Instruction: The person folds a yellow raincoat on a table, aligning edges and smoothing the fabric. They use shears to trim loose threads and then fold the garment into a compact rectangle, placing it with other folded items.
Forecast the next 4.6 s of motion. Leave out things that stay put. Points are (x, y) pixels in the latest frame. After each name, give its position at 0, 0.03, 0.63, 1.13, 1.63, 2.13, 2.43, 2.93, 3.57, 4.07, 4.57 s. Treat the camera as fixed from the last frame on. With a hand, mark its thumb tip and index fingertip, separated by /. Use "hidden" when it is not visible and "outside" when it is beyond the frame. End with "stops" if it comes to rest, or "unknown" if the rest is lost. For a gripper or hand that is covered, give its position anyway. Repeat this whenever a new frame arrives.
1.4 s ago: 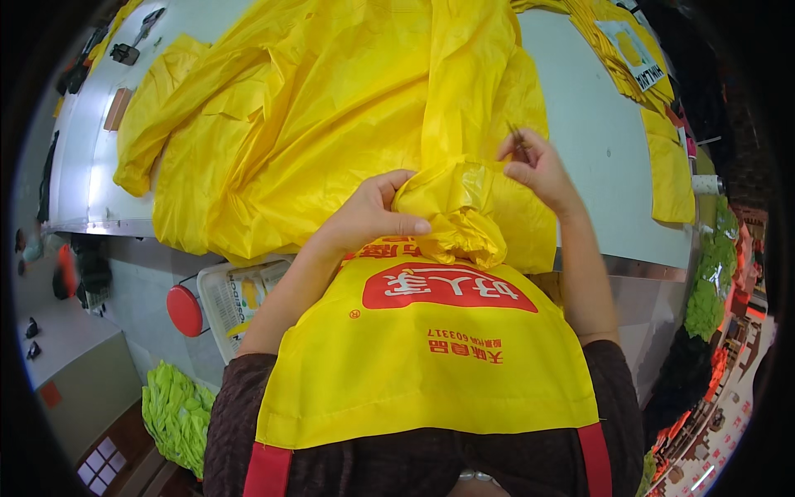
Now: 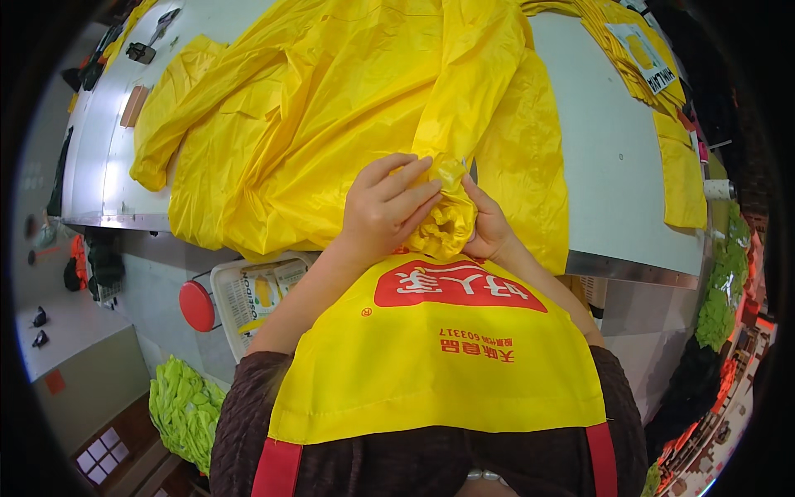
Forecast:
yellow raincoat: (360, 124) (360, 123) (363, 124) (363, 126) (368, 130) (366, 131) (367, 130) (363, 128) (394, 100) (421, 98) (330, 131)
small thread snips with pink handle: (472, 173) (472, 172) (477, 172) (479, 174) (464, 191) (445, 198) (442, 198) (479, 132) (434, 171) (418, 95) hidden
left hand: (432, 198)/(436, 182) (431, 197)/(433, 183) (427, 196)/(425, 181) (424, 198)/(419, 193) (416, 197)/(417, 196) (420, 198)/(417, 196) (424, 200)/(419, 196) (382, 191)/(380, 181) (411, 221)/(401, 182) (357, 168)/(348, 156) (95, 221)/(96, 211)
right hand: (468, 174)/(431, 173) (468, 173)/(431, 173) (472, 174)/(437, 172) (471, 174)/(443, 179) (473, 206)/(478, 190) (459, 215)/(484, 208) (455, 210)/(477, 206) (469, 155)/(479, 155) (415, 192)/(421, 185) (409, 120)/(413, 106) (556, 149)/(551, 148)

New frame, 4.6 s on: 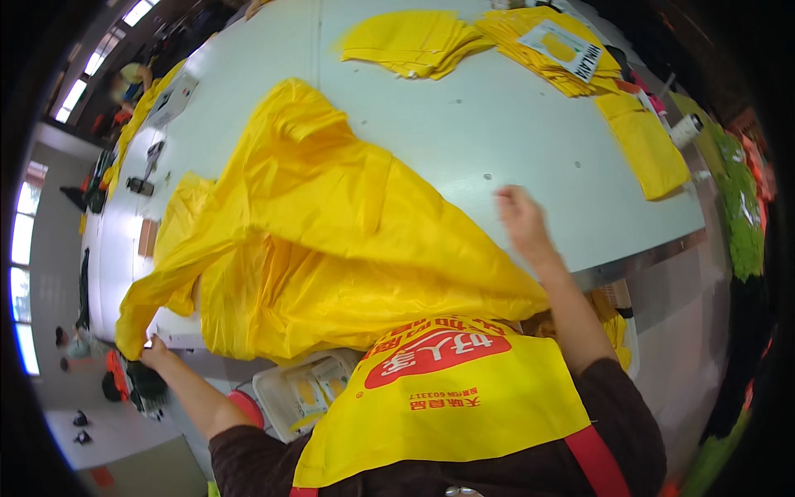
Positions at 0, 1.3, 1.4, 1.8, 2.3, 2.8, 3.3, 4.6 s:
yellow raincoat: (325, 236) (316, 242) (335, 236) (340, 236) (335, 240) (332, 246) (346, 230) (289, 287)
small thread snips with pink handle: hidden (480, 120) (466, 144) (436, 195) (420, 221) (440, 192) (442, 172) (596, 169)
left hand: (134, 338)/(134, 329) (216, 193)/(217, 184) (246, 154)/(240, 157) (404, 255)/(369, 224) (388, 272)/(390, 265) (382, 266)/(373, 260) (373, 254)/(367, 253) (344, 339)/(341, 332)
right hand: (500, 199)/(498, 198) (498, 117)/(494, 119) (491, 93)/(493, 92) (496, 202)/(493, 188) (445, 214)/(429, 211) (454, 195)/(456, 197) (441, 181)/(446, 186) (367, 371)/(367, 361)

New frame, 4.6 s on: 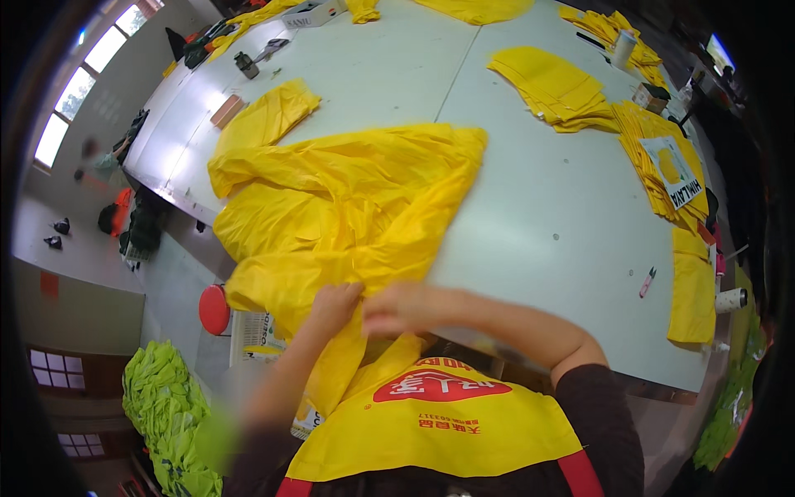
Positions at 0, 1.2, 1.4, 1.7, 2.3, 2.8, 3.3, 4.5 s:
yellow raincoat: (342, 224) (234, 274) (353, 171) (415, 184) (454, 186) (422, 169) (412, 177) (388, 177)
left hand: (356, 298)/(358, 290) (72, 246)/(64, 233) unknown
right hand: (368, 334)/(371, 325) (551, 191)/(547, 150) outside (537, 155)/(547, 132) (645, 279)/(644, 274) (411, 318)/(429, 322) (488, 361)/(498, 364) (429, 262)/(425, 243)

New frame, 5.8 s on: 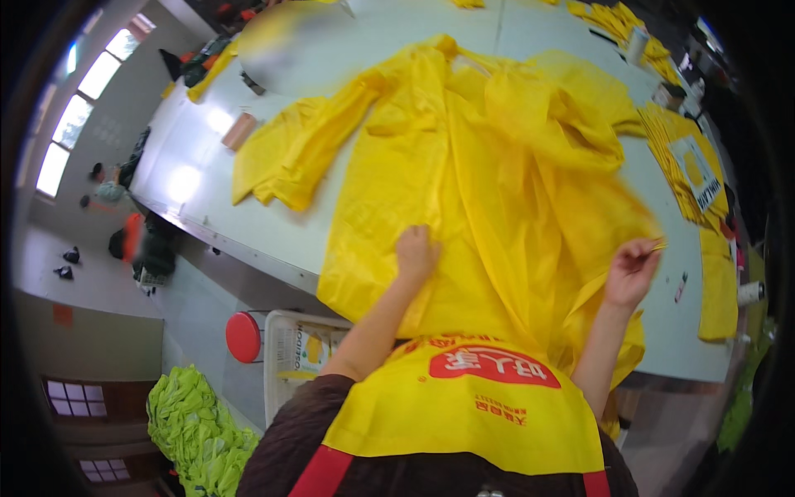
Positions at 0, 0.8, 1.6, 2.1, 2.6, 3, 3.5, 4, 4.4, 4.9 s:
yellow raincoat: (472, 199) (466, 199) (470, 206) (465, 211) (469, 217) stops
left hand: (442, 246)/(428, 235) (421, 260)/(422, 264) (469, 250)/(472, 257) (477, 257)/(484, 261) (472, 260)/(476, 259) (476, 257)/(482, 255) (476, 256)/(482, 254) (475, 257)/(480, 255) (479, 268)/(481, 270) (475, 269)/(475, 270)
right hand: (656, 253)/(654, 245) (453, 222)/(449, 219) (490, 260)/(490, 246) (497, 260)/(493, 249) (497, 274)/(497, 267) (492, 278)/(492, 271) (490, 275)/(493, 268) (492, 273)/(494, 266) (496, 270)/(495, 267) (491, 279)/(491, 275)

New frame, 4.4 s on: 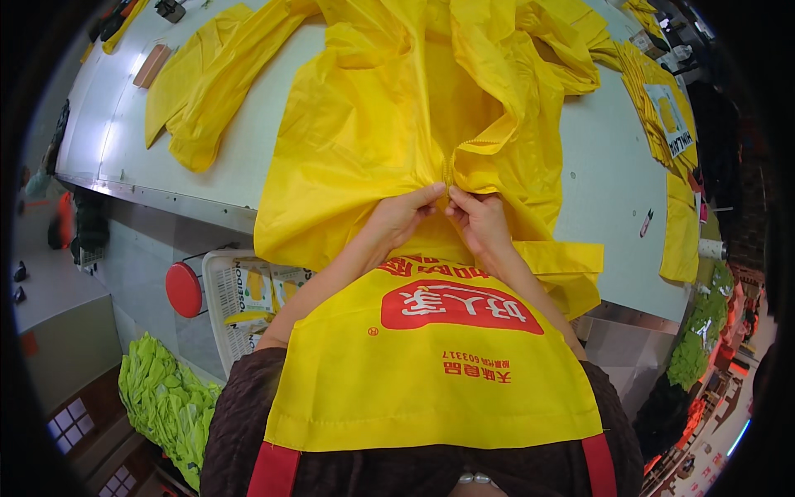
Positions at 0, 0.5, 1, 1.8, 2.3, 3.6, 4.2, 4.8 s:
yellow raincoat: (420, 127) (421, 125) (419, 116) (416, 88) (470, 140) (446, 136) (403, 143) (384, 139)
left hand: (436, 183)/(437, 186) (429, 184)/(430, 185) (381, 214)/(380, 219) (264, 102)/(252, 96) (279, 100)/(275, 91) (277, 160)/(272, 164) (281, 163)/(287, 150) (275, 151)/(281, 142)
right hand: (455, 186)/(453, 182) (452, 197)/(451, 192) (500, 87)/(504, 74) (633, 269)/(623, 259) (605, 185)/(604, 183) (561, 123)/(564, 112) (572, 158)/(569, 152) (350, 135)/(367, 144)

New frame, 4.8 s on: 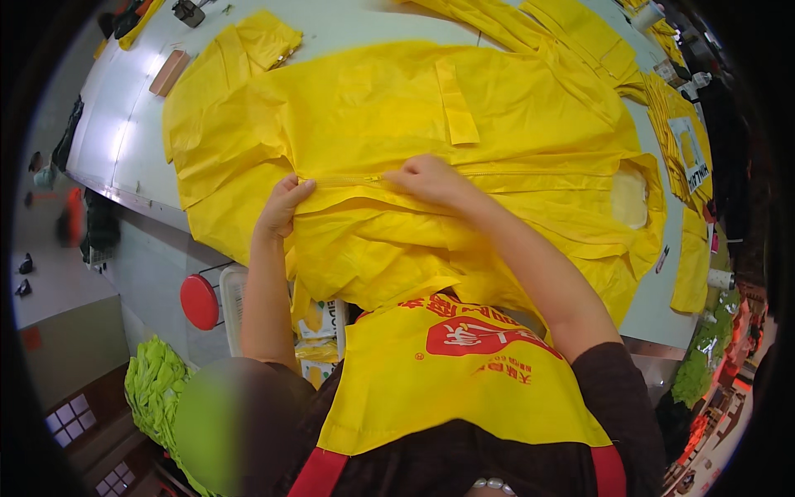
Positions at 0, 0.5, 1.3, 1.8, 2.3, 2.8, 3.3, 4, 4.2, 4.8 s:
yellow raincoat: (429, 180) (449, 174) (476, 172) (483, 166) (449, 170) (445, 171) (424, 175) (415, 171) (413, 168) (455, 173)
left hand: (314, 186)/(319, 175) (285, 181)/(285, 185) (546, 168)/(544, 158) (543, 168)/(537, 166) (537, 170)/(531, 163) (499, 176)/(496, 166) (359, 178)/(357, 172) (365, 171)/(355, 171) (377, 171)/(369, 168) (346, 136)/(350, 145)
right hand: (394, 175)/(410, 183) (518, 169)/(521, 173) (605, 181)/(607, 176) (606, 175)/(604, 175) (605, 176)/(612, 181) (525, 160)/(525, 151) (470, 165)/(469, 162) (470, 164)/(477, 161) (478, 160)/(485, 160) (559, 149)/(561, 147)

